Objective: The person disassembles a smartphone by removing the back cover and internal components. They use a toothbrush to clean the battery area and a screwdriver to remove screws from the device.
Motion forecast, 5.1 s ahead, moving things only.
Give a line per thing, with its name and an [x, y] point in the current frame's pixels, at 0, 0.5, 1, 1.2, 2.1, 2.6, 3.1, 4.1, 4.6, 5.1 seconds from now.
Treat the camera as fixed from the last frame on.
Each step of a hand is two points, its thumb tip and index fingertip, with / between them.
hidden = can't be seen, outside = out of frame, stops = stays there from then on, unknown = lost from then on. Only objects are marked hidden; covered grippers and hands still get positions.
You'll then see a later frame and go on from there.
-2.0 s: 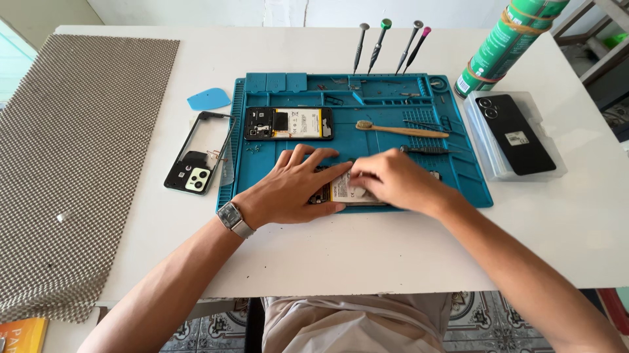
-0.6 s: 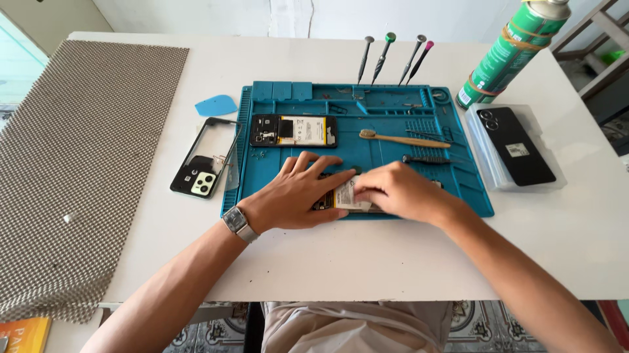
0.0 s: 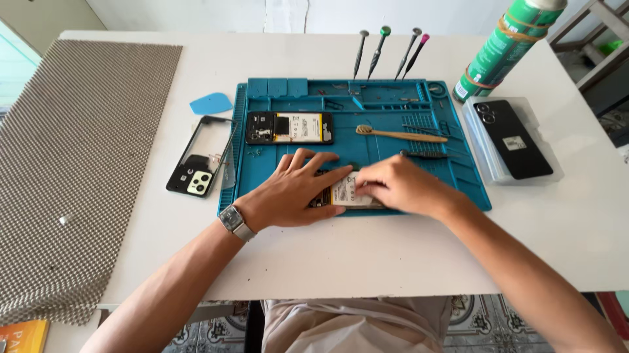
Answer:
small grey pry pick: [362, 199] [361, 198] [358, 197] [358, 207] [369, 190] [359, 204] [364, 188] [406, 150] stops
black screwdriver with silver cap: [425, 154] [425, 154] [425, 154] [425, 154] [425, 154] [425, 154] [425, 154] [425, 154] [436, 122] [435, 119]
left hand: [341, 214]/[348, 171] [342, 214]/[349, 171] [341, 214]/[348, 172] [342, 215]/[349, 173] [342, 215]/[349, 172] [343, 215]/[350, 173] [343, 217]/[349, 172] [346, 216]/[356, 181] [347, 216]/[357, 188] [347, 208]/[349, 195]
right hand: [362, 194]/[356, 189] [353, 195]/[353, 189] [353, 194]/[350, 188] [356, 197]/[353, 191] [362, 190]/[359, 184] [356, 196]/[356, 189] [355, 185]/[357, 180] [421, 156]/[422, 148] [425, 137]/[426, 130] [426, 121]/[428, 95]

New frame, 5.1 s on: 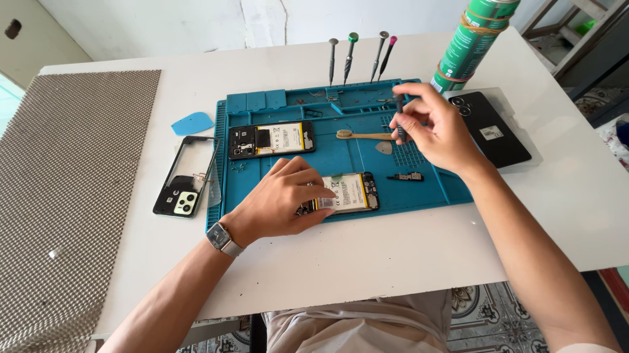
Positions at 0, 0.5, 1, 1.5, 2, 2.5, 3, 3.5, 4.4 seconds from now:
black screwdriver with silver cap: [400, 118] [401, 122] [394, 139] [393, 145] [362, 170] [360, 149] [386, 134] [394, 142] [386, 153]
left hand: [328, 213]/[329, 199] [326, 211]/[326, 197] [333, 215]/[330, 174] [334, 216]/[331, 181] [334, 218]/[333, 184] [336, 222]/[333, 184] [335, 217]/[334, 178] stops
right hand: [397, 119]/[397, 93] [393, 129]/[394, 102] [392, 145]/[382, 135] [383, 153]/[384, 148] [347, 181]/[347, 172] [351, 163]/[355, 155] [372, 142]/[374, 134] [386, 153]/[387, 142] [373, 157]/[373, 152]

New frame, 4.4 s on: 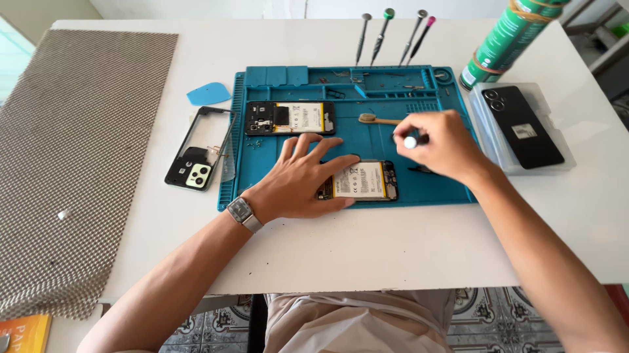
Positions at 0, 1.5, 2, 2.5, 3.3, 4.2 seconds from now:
black screwdriver with silver cap: [417, 140] [396, 159] [394, 156] [392, 150] [386, 149] [397, 154]
right hand: [398, 144]/[399, 139] [383, 168]/[377, 152] [379, 164]/[382, 157] [378, 159]/[387, 161] [374, 157]/[380, 158] [387, 162]/[386, 154]

